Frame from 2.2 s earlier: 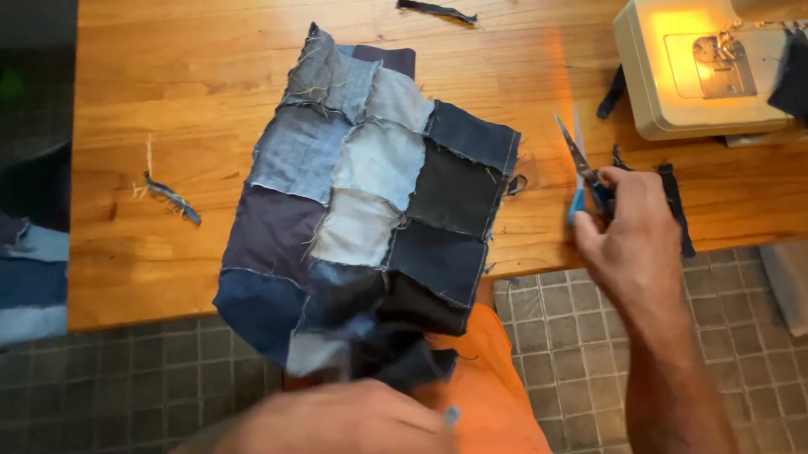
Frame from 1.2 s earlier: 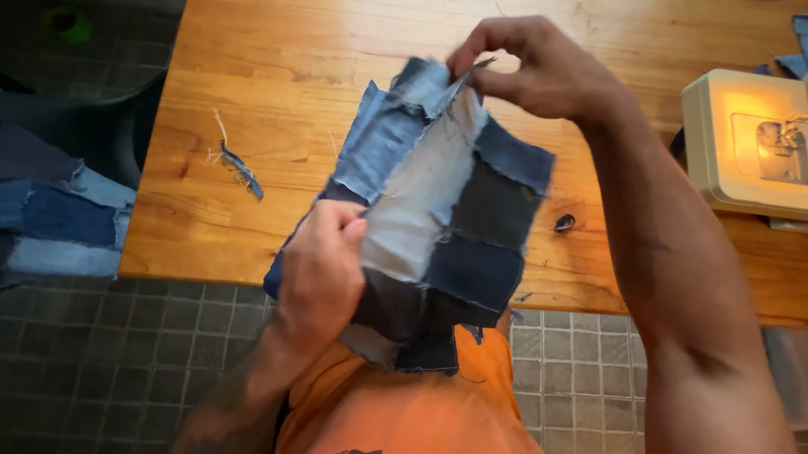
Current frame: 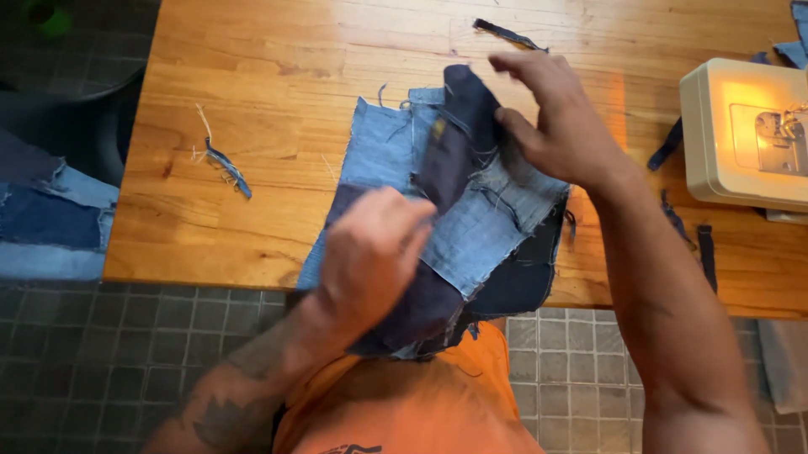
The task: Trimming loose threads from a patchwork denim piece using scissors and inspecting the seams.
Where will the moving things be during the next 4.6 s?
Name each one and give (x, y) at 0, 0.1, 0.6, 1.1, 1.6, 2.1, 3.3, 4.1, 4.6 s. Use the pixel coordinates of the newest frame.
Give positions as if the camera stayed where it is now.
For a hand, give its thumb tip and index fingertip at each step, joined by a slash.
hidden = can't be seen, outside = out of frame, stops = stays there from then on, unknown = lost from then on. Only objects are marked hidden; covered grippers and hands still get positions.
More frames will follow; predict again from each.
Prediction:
patchwork denim piece: (442, 214) (440, 211) (449, 214) (457, 207) (483, 227) (442, 216) (446, 221) (439, 254) (457, 248)
left hand: (424, 223)/(429, 210) (440, 232)/(442, 240) (423, 235)/(409, 185) (432, 232)/(422, 248) (405, 198)/(357, 149) (328, 99)/(292, 65) (506, 231)/(497, 235) (449, 264)/(445, 230) (339, 266)/(351, 262)
right hand: (501, 111)/(492, 60) (498, 123)/(461, 59) (544, 126)/(561, 133) (578, 88)/(623, 98) (625, 158)/(657, 144) (570, 197)/(560, 167) (550, 235)/(532, 191) (535, 221)/(537, 199) (590, 142)/(601, 140)

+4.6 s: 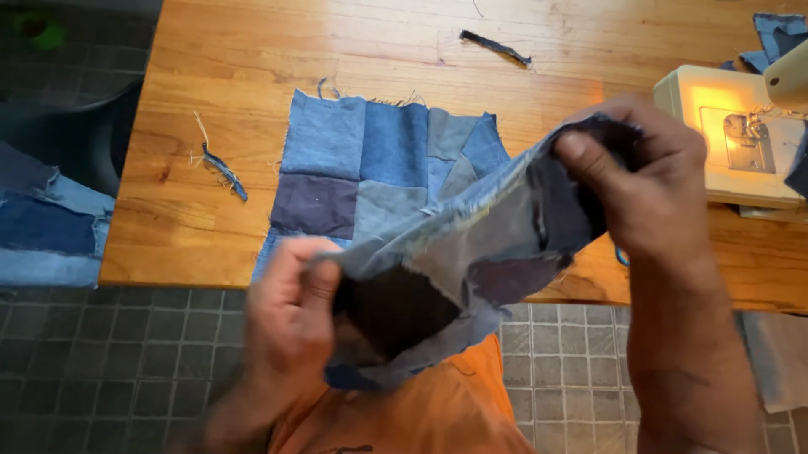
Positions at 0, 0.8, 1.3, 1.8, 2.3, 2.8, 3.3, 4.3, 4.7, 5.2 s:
patchwork denim piece: (436, 233) (434, 225) (399, 209) (392, 191) (401, 181) (418, 185) (421, 190) (412, 191) stops
blue-handled scissors: (620, 253) (620, 253) (620, 253) (620, 253) (620, 253) (627, 214) (611, 256) (603, 294) (599, 291) (617, 322)
short flat blue denim strip: hidden hidden (678, 211) (678, 211) (678, 211) (678, 211) (650, 213) (650, 246) stops
left hand: (328, 258)/(339, 257) (419, 192)/(419, 159) (308, 62)/(313, 88) (534, 69)/(540, 47) (518, 261)/(511, 261) (537, 272)/(535, 274) (546, 278)/(542, 277) (538, 284)/(545, 295) (539, 279)/(547, 296) (539, 289)/(540, 300)
right hand: (561, 140)/(572, 138) (620, 161)/(627, 178) (554, 236)/(546, 234) (508, 245)/(502, 261) (538, 275)/(539, 306) (623, 261)/(631, 222) (633, 274)/(625, 227) (616, 279)/(610, 252) (651, 296)/(611, 269) (614, 360)/(604, 320)

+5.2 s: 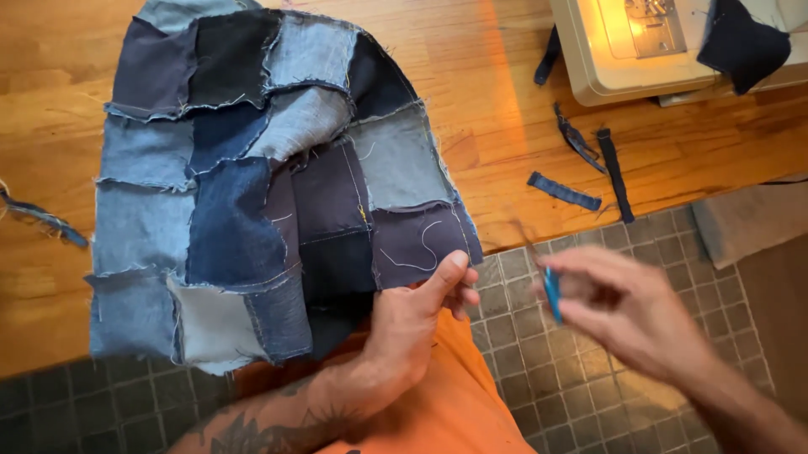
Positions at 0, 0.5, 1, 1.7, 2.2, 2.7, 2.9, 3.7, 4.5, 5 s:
patchwork denim piece: (278, 187) (266, 205) (260, 211) (260, 220) (263, 222) (265, 219) (261, 218) (267, 220) stops
blue-handled scissors: (545, 275) (480, 342) (475, 353) (477, 334) (476, 370) (463, 362) (465, 363) (466, 358) (468, 353) (474, 340)
left hand: (459, 257)/(465, 266) (456, 281)/(460, 312) (455, 292)/(469, 295) (446, 319)/(467, 336) (452, 313)/(449, 350) (450, 313)/(485, 301) (453, 314)/(475, 334) (454, 325)/(472, 352) (455, 328)/(461, 369) (461, 332)/(470, 390)
right hand: (555, 309)/(537, 268) (487, 392)/(467, 352) (481, 400)/(461, 363) (484, 400)/(461, 352) (476, 430)/(460, 379) (466, 411)/(450, 377) (465, 413)/(451, 378) (470, 405)/(452, 371) (463, 403)/(456, 364) (478, 390)/(462, 356)

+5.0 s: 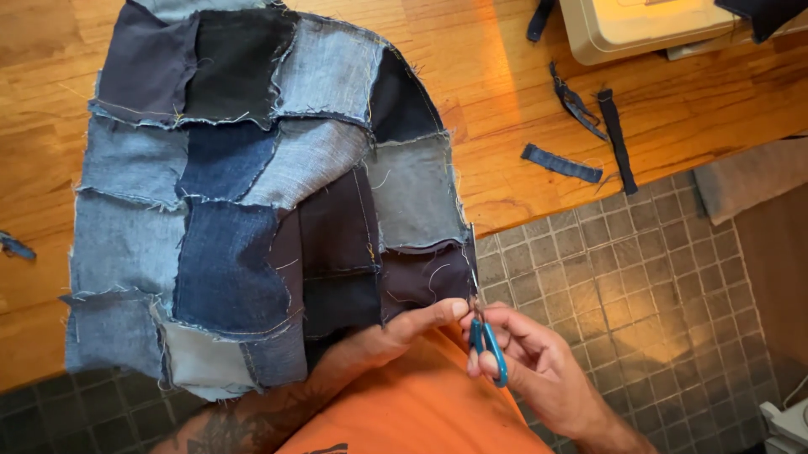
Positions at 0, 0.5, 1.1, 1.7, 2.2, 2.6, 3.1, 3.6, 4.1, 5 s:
blue-handled scissors: (480, 313) (480, 314) (487, 310) (495, 300) (491, 310) (492, 306) (477, 326) (477, 316) (477, 329) (475, 333)
left hand: (466, 305)/(476, 360) (469, 318)/(490, 342) (462, 305)/(472, 298) (445, 298)/(457, 315) (457, 294)/(457, 274) (454, 297)/(452, 259) (456, 257)/(431, 298) (460, 269)/(479, 266) (464, 265)/(459, 287) (461, 277)/(462, 336)
right hand: (483, 359)/(466, 327) (481, 352)/(477, 314) (485, 349)/(476, 320) (499, 350)/(484, 311) (487, 350)/(486, 309) (490, 343)/(480, 308) (475, 382)/(465, 341) (469, 364)/(476, 313) (471, 371)/(464, 338) (479, 385)/(460, 345)

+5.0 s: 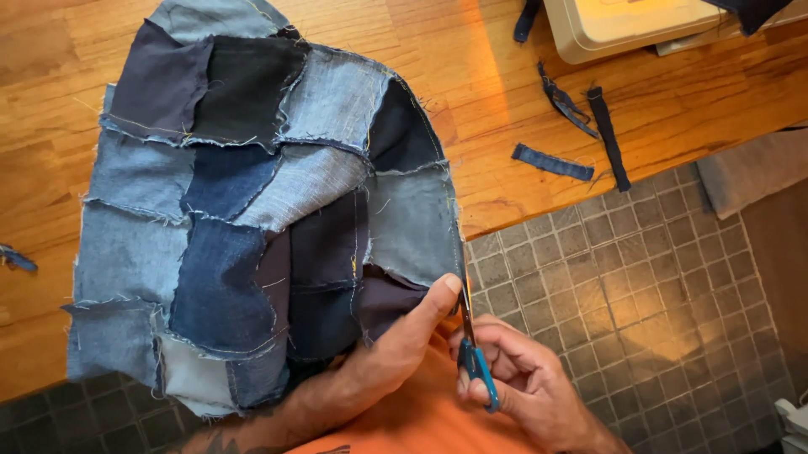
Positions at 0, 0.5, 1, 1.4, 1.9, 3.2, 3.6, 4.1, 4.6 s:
blue-handled scissors: (468, 335) (467, 325) (472, 313) (471, 306) (479, 307) (483, 283) (504, 257) (499, 266) (505, 225)
thin curled denim trimming: hidden hidden hidden hidden hidden hidden (477, 274) (475, 294) (581, 82)
left hand: (453, 279)/(455, 338) (451, 276)/(433, 316) (456, 288)/(446, 327) (462, 297)/(489, 341) (451, 291)/(456, 286) (460, 304)/(476, 283) (455, 297)/(451, 277) (460, 298)/(470, 306) (456, 425)/(443, 368)
right hand: (472, 387)/(454, 348) (464, 371)/(452, 330) (473, 362)/(462, 322) (464, 348)/(466, 305) (472, 346)/(471, 307) (477, 318)/(478, 280) (504, 309)/(486, 276) (496, 321)/(481, 278) (494, 257)/(495, 207)

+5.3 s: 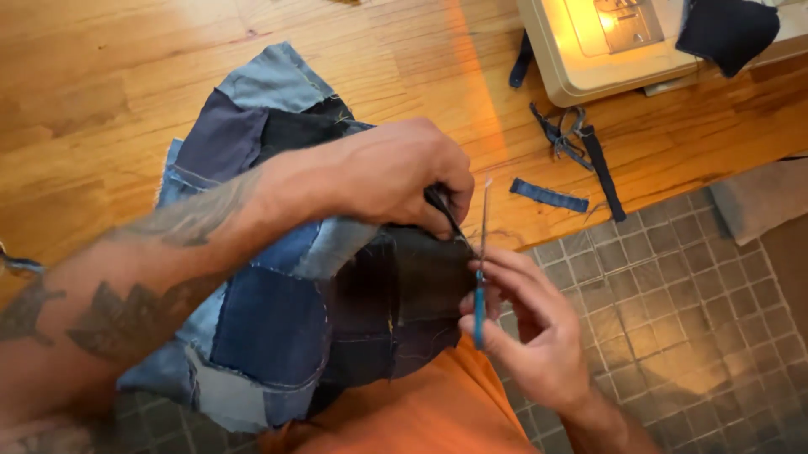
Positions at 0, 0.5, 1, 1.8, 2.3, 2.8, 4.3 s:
patchwork denim piece: (303, 246) (291, 237) (280, 252) (247, 253) (267, 251) (279, 249) (276, 252)
blue-handled scissors: (481, 271) (436, 282) (511, 189) (453, 187) (453, 187) (453, 187) (499, 187)
left hand: (449, 237)/(453, 219) (409, 232)/(393, 228) (380, 215)/(358, 222) (367, 237)/(358, 235) (402, 206)/(416, 206) (409, 214)/(399, 176) (433, 212)/(380, 188)
right hand: (467, 318)/(474, 268) (437, 313)/(463, 270) (517, 220)/(526, 206) (405, 246)/(417, 242) (477, 224)/(483, 231) (429, 255)/(441, 201) (531, 216)/(524, 174)

